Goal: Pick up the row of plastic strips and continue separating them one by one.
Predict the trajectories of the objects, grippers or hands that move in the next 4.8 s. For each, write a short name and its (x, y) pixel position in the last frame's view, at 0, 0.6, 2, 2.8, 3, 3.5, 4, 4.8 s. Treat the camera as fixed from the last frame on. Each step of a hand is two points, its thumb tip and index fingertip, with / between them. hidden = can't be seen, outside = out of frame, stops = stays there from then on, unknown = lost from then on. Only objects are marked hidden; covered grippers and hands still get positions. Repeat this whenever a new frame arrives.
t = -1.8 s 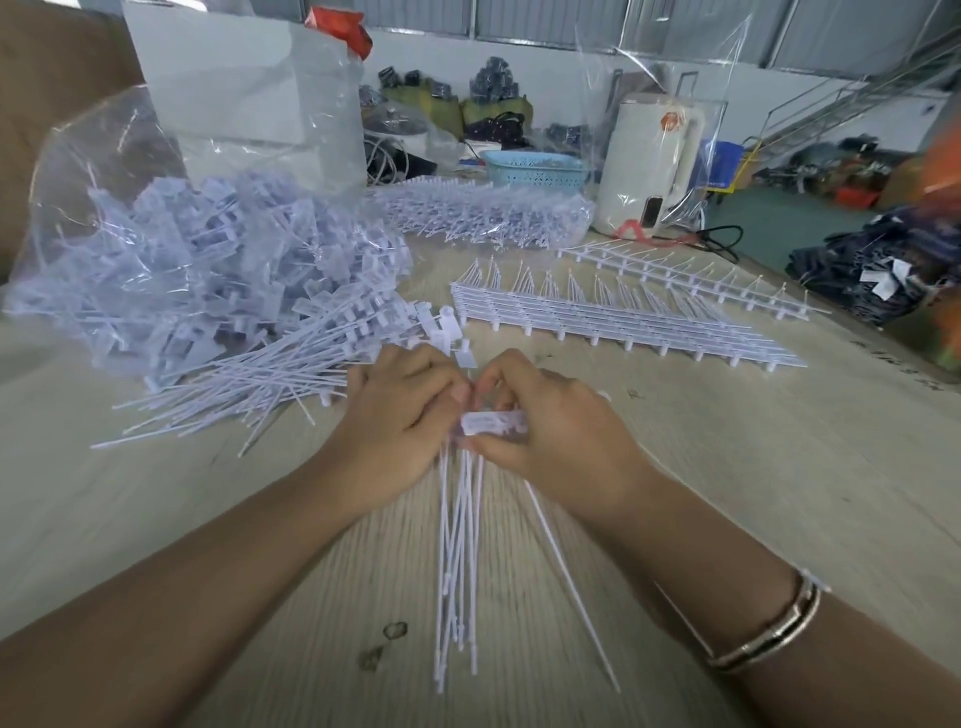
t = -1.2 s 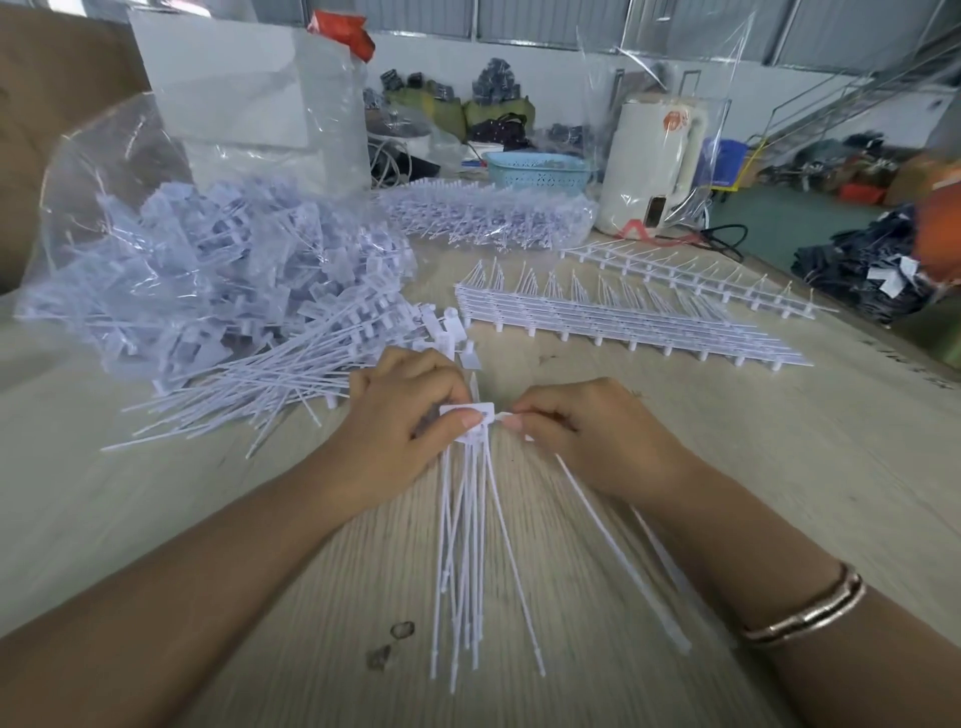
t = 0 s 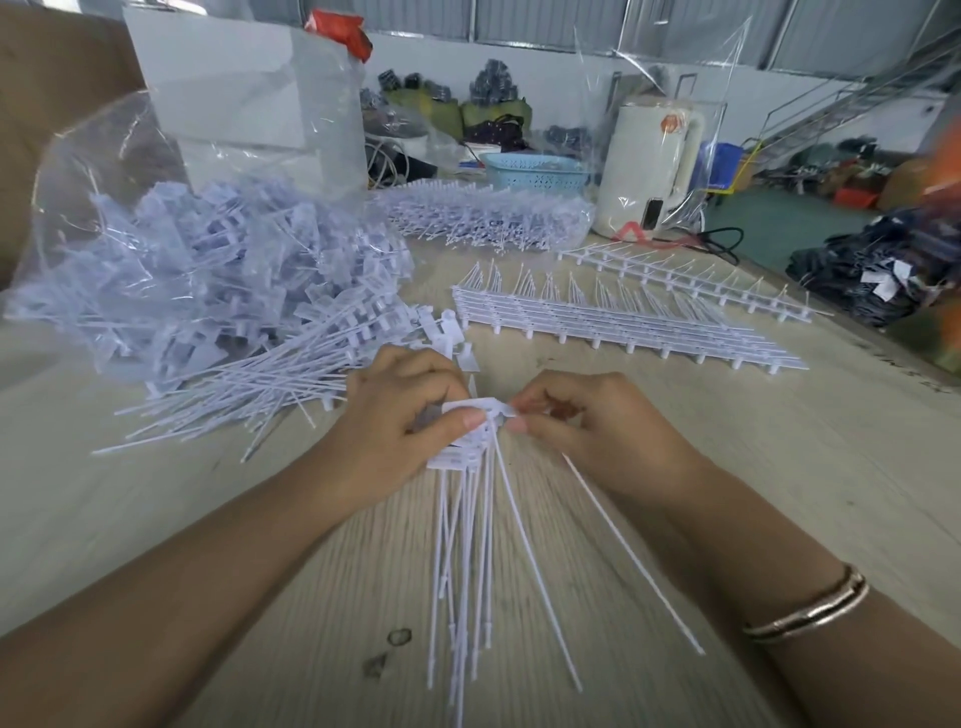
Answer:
bunch of white plastic strips: (463, 525) (463, 525) (430, 294) (411, 399) (427, 400) (417, 367) (358, 363) hidden
short row of white plastic strips: (583, 483) (534, 466) (524, 340) (476, 443) (458, 376) hidden hidden hidden
long row of white plastic strips: (620, 335) (620, 335) (620, 335) (620, 335) (620, 335) (620, 335) (627, 335) (665, 369)
left hand: (501, 414)/(468, 416) (468, 384)/(442, 378) (384, 348)/(407, 235) (445, 451)/(468, 347) (426, 421)/(454, 353) (403, 391)/(410, 361) (465, 436)/(495, 423) (567, 337)/(582, 334)
right hand: (506, 418)/(512, 421) (483, 393)/(514, 390) (602, 362)/(579, 359) (484, 451)/(480, 436) (458, 369)/(446, 363) (539, 367)/(509, 358) (575, 334)/(566, 326) (565, 345)/(565, 336)

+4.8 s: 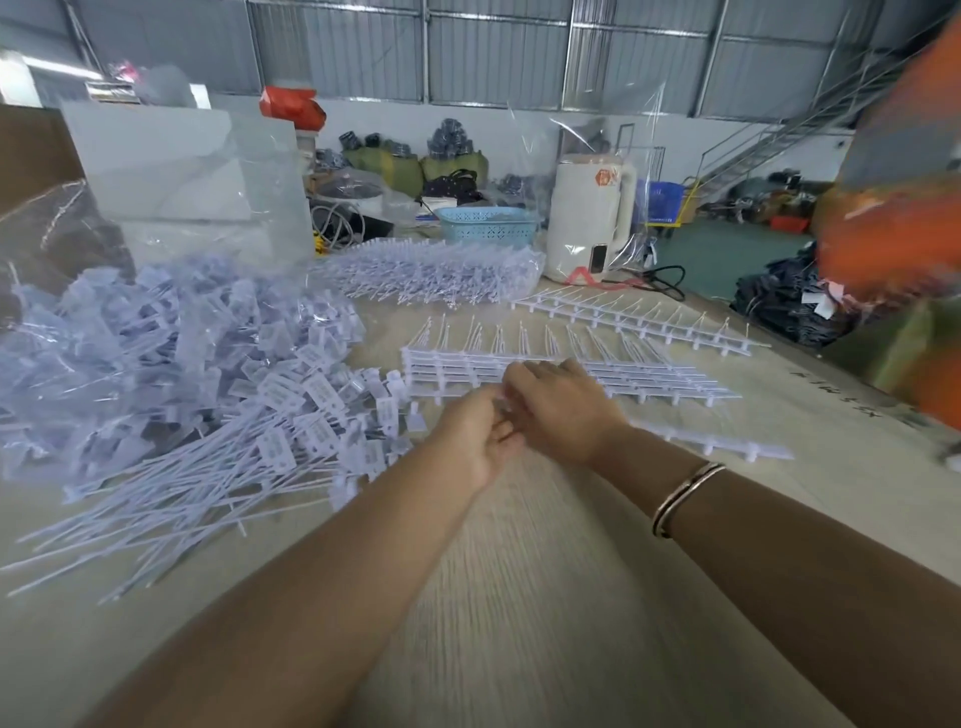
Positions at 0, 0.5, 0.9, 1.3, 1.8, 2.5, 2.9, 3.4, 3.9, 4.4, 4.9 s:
long row of white plastic strips: (608, 425) (572, 483) (336, 520) (299, 556) (479, 504) (573, 491) (578, 496) (577, 497) (568, 496) (581, 500) (571, 495)
bunch of white plastic strips: hidden hidden hidden hidden hidden hidden hidden hidden hidden (394, 568) (381, 585)
left hand: (514, 397)/(527, 393) (452, 389)/(466, 406) (381, 382)/(413, 418) (431, 426)/(445, 462) (340, 532)/(392, 487) (370, 492)/(393, 486) (384, 501)/(401, 492) (386, 501)/(396, 487) (381, 505)/(383, 497) (384, 498)/(381, 502) (367, 479)/(392, 445)
right hand: (515, 402)/(515, 393) (524, 379)/(517, 393) (550, 330)/(509, 302) (483, 400)/(444, 400) (602, 444)/(576, 432) (453, 485)/(434, 459) (437, 498)/(431, 475) (431, 485)/(422, 479) (422, 481)/(420, 479) (426, 466)/(422, 516) (420, 506)/(412, 462)

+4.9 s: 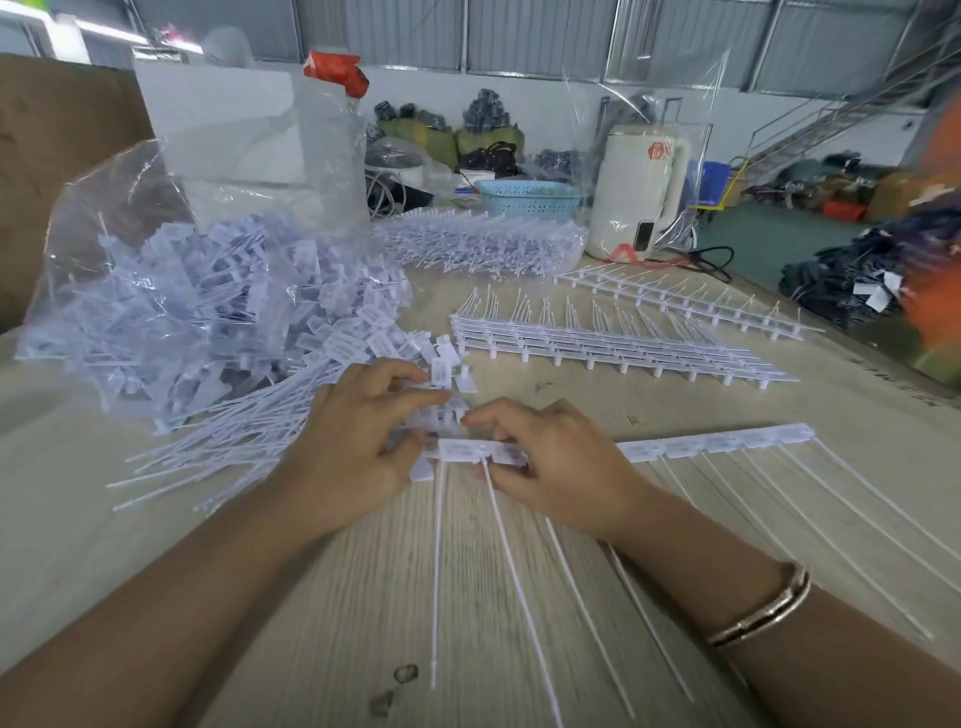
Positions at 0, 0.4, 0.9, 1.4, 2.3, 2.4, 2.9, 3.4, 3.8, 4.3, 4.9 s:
long row of white plastic strips: (631, 452) (637, 451) (635, 451) (623, 452) (622, 451) (623, 449) (647, 445) (615, 452) (593, 451) (594, 451) (578, 446)
left hand: (429, 428)/(450, 400) (469, 453)/(452, 449) (466, 445)/(448, 459) (450, 410)/(462, 417) (458, 438)/(439, 452) (451, 440)/(438, 455) (411, 426)/(395, 457) (481, 455)/(461, 473) (469, 460)/(446, 461) (462, 442)/(435, 454) (461, 438)/(436, 448)
right hand: (475, 459)/(467, 418) (483, 460)/(481, 442) (480, 432)/(476, 454) (444, 468)/(454, 408) (485, 436)/(489, 457) (483, 439)/(485, 463) (512, 446)/(505, 441) (466, 489)/(473, 436) (483, 460)/(475, 440) (480, 448)/(467, 435) (473, 433)/(466, 430)

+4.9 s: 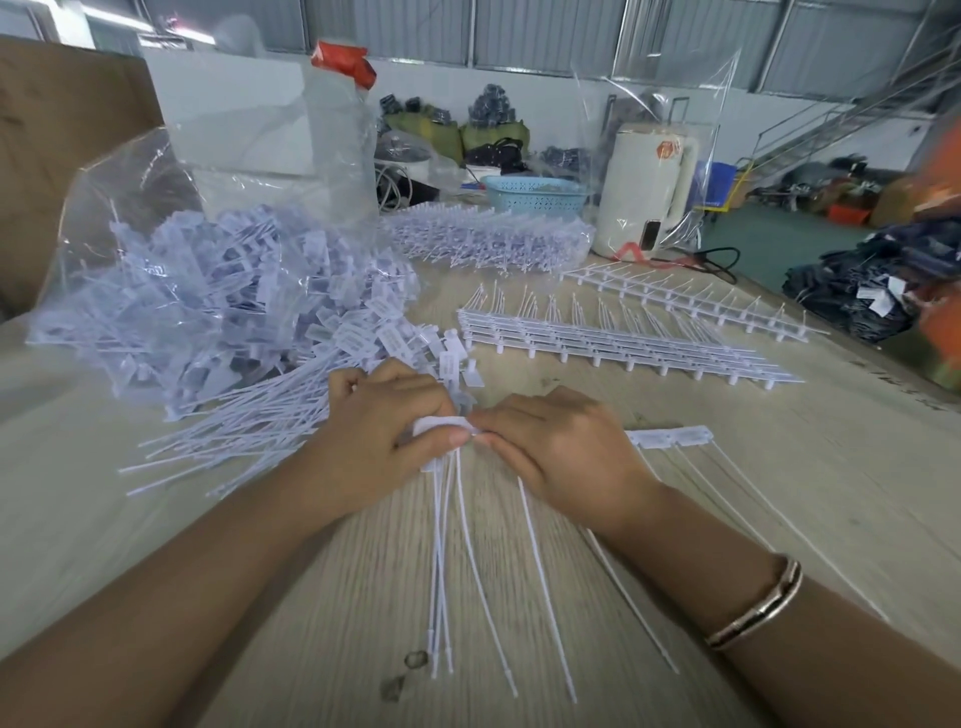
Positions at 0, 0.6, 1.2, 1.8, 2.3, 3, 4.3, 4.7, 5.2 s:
long row of white plastic strips: (586, 441) (617, 422) (593, 431) (576, 438) (606, 432) (547, 429) (535, 419) (527, 434) (527, 416)
bunch of white plastic strips: (440, 528) (395, 519) (458, 509) stops
left hand: (471, 431)/(445, 441) (422, 398)/(417, 429) (489, 418)/(470, 439) (480, 434)/(468, 438) (467, 419)/(442, 403) (488, 436)/(466, 436) (470, 412)/(468, 428) (475, 424)/(465, 426) (471, 383)/(465, 407)
right hand: (482, 426)/(474, 424) (526, 397)/(506, 411) (462, 448)/(475, 398) (489, 425)/(490, 432) (510, 428)/(509, 406) (491, 435)/(494, 415) (494, 432)/(503, 398) (485, 427)/(476, 412) (495, 406)/(495, 394)

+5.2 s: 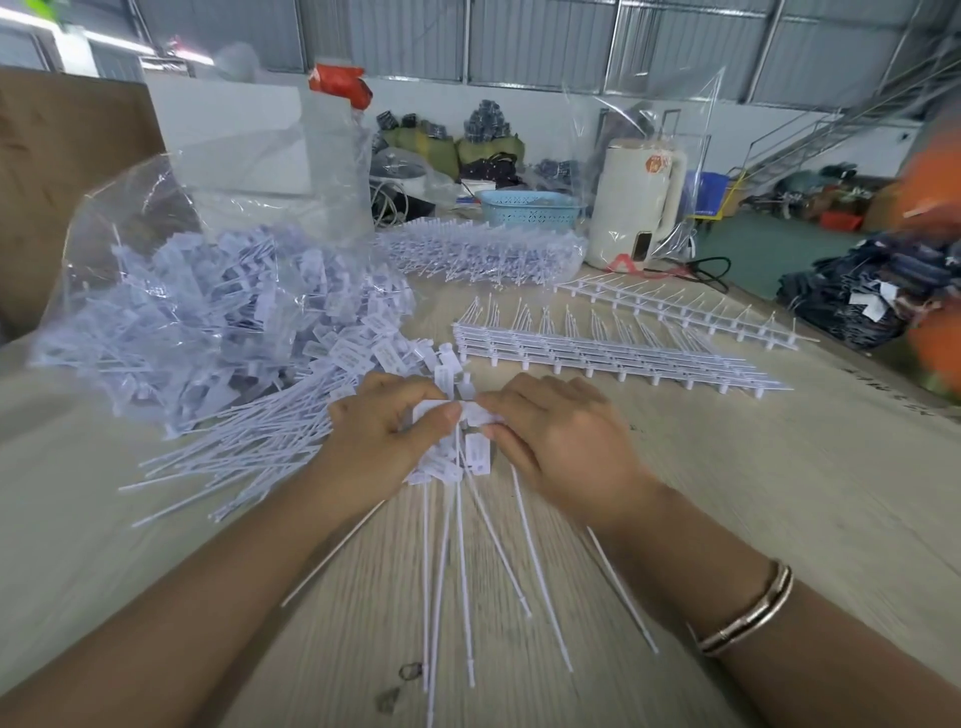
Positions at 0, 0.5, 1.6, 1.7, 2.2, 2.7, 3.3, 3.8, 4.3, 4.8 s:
long row of white plastic strips: (518, 428) (523, 432) (518, 437) (512, 440) (628, 437) (517, 446) (501, 445) (626, 434) (526, 497) (520, 502)
bunch of white plastic strips: (447, 518) (447, 518) (447, 518) (447, 518) (447, 518) (447, 518) (447, 518) (447, 518) (447, 518) (458, 462)
left hand: (463, 396)/(457, 419) (474, 417)/(462, 424) (470, 432)/(456, 455) (471, 436)/(450, 450) (443, 423)/(432, 446) (487, 417)/(478, 444) (468, 421)/(468, 424) (426, 384)/(416, 404) (439, 385)/(395, 435) (473, 471)/(430, 457)
right hand: (486, 418)/(487, 406) (482, 412)/(481, 423) (486, 448)/(489, 421) (484, 443)/(480, 426) (584, 368)/(569, 376) (475, 451)/(473, 404) (486, 441)/(491, 436) (582, 370)/(571, 380) (514, 386)/(501, 360) (512, 478)/(555, 498)

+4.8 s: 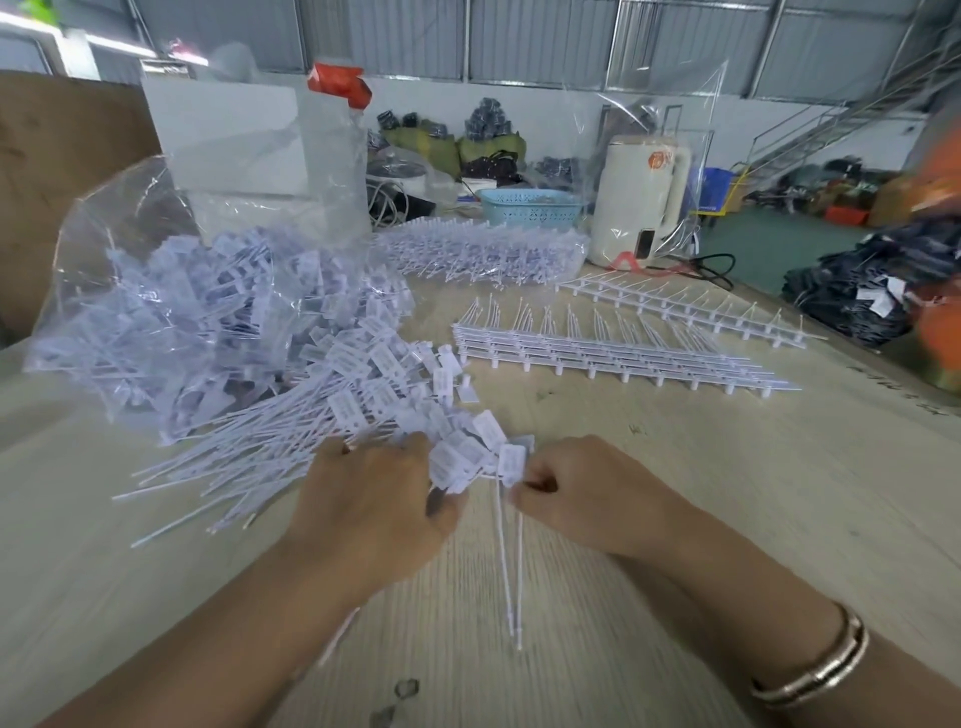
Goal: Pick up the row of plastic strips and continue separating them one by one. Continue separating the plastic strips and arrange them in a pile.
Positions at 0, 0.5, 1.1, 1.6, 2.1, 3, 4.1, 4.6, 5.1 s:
long row of white plastic strips: (521, 510) (464, 482) (482, 461) hidden hidden hidden hidden hidden hidden
bunch of white plastic strips: (455, 473) (441, 443) (443, 435) (442, 429) (452, 427) (446, 422) stops
long row of white plastic strips: (622, 368) (622, 368) (622, 368) (622, 368) (622, 368) (622, 368) (659, 377) (640, 328) (530, 574)
left hand: (472, 479)/(428, 464) (441, 452)/(435, 384) (469, 499)/(475, 440) (415, 472)/(445, 419) (428, 456)/(443, 418) (426, 473)/(449, 458) (424, 440)/(429, 436) (425, 436)/(434, 427) (340, 358)/(362, 336)
right hand: (512, 485)/(557, 506) (513, 473)/(485, 482) (555, 439)/(525, 453) (509, 464)/(519, 391) (490, 477)/(477, 399) (500, 449)/(473, 420) (570, 337)/(565, 340) (569, 268)/(567, 320) (509, 521)/(568, 541)

